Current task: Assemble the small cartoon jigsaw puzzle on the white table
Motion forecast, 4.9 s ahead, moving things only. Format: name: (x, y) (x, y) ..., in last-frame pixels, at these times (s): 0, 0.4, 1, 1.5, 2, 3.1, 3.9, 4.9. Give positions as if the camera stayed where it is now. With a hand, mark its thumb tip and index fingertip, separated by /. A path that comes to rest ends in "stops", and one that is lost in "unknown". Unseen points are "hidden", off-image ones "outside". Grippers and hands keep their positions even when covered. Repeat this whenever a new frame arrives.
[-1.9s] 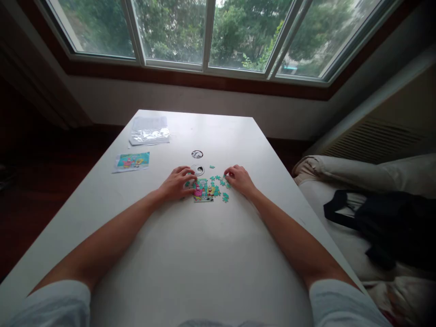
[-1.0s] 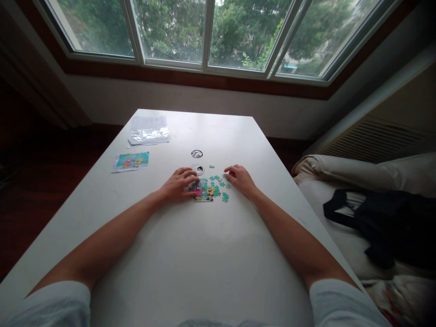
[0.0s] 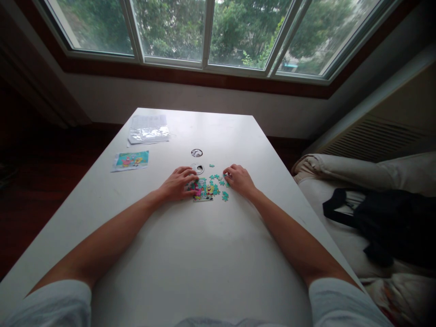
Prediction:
teal puzzle piece: (226, 175) (225, 173) (223, 173) (223, 172) (223, 172) (223, 171) (218, 174) (223, 171)
left hand: (197, 193)/(200, 181) (197, 193)/(200, 181) (197, 193)/(200, 181) (191, 180)/(197, 177) (191, 179)/(195, 178) (195, 189)/(198, 181) (198, 194)/(200, 185) (197, 193)/(200, 184)

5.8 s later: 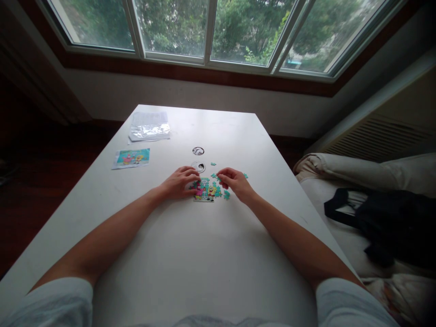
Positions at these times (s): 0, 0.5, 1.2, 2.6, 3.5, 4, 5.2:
teal puzzle piece: (217, 175) (228, 170) (217, 179) (215, 177) (213, 183) (214, 178) (214, 177)
right hand: (218, 176)/(218, 176) (227, 172)/(227, 169) (218, 182)/(219, 180) (218, 178)/(215, 177) (212, 186)/(214, 183) (216, 180)/(213, 179) (215, 180)/(214, 180)

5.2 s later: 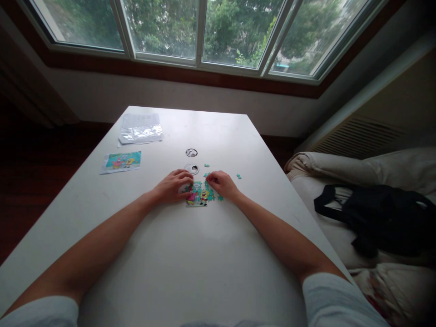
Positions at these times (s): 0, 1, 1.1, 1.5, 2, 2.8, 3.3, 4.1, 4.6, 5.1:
right hand: (209, 181)/(207, 182) (210, 182)/(208, 181) (209, 183)/(208, 181) (210, 183)/(207, 182) (207, 186)/(206, 182) (212, 178)/(211, 176) (227, 169)/(223, 168) (224, 185)/(220, 184) (220, 187)/(220, 185) (223, 194)/(219, 191)

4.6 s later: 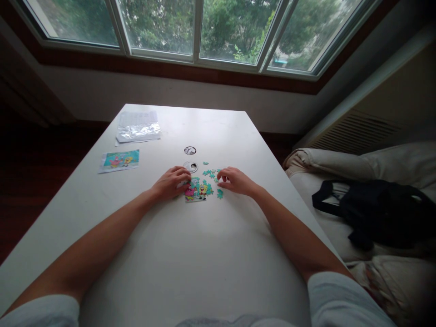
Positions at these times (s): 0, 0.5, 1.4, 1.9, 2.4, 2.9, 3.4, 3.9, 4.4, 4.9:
teal puzzle piece: (220, 193) (219, 194) (220, 186) (217, 185) (217, 182) (216, 182) (218, 181) (217, 181) (207, 180) (199, 180)
right hand: (219, 184)/(219, 182) (223, 191)/(219, 189) (220, 189)/(219, 188) (222, 183)/(217, 182) (219, 184)/(216, 182) (218, 183)/(215, 181) (216, 181)/(218, 181) (216, 183)/(217, 182) (209, 181)/(207, 178) (203, 180)/(199, 179)

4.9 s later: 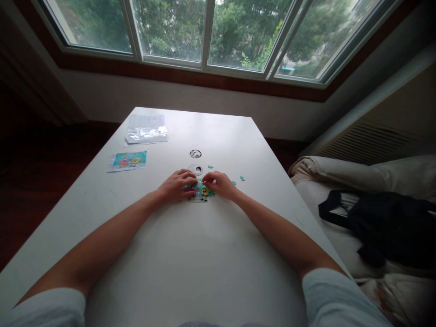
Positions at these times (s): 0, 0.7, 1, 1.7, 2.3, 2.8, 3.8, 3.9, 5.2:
left hand: (194, 193)/(199, 184) (195, 193)/(199, 184) (195, 193)/(198, 184) (193, 189)/(195, 184) (193, 188)/(196, 184) (190, 183)/(193, 183) (190, 185)/(193, 182) (190, 185)/(193, 183) (175, 166)/(179, 164)
right hand: (207, 183)/(203, 183) (205, 184)/(204, 184) (204, 184)/(204, 185) (218, 174)/(219, 174) stops

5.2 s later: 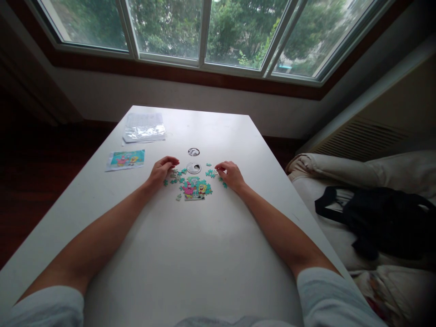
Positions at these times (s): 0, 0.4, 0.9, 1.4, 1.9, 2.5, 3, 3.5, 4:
grey-green puzzle piece: (178, 197) (178, 197) (176, 201) (175, 203) (185, 192) (212, 192) (210, 195) stops
left hand: (174, 165)/(177, 163) (166, 157)/(172, 158) (168, 157)/(171, 159) (171, 158)/(174, 161) (180, 167)/(181, 169) (194, 192)/(198, 184) stops
right hand: (219, 170)/(216, 170) (199, 186)/(199, 187) (175, 207)/(180, 201) (171, 208)/(174, 203) (188, 195)/(185, 194) (214, 194)/(213, 194) (212, 194)/(212, 195) stops

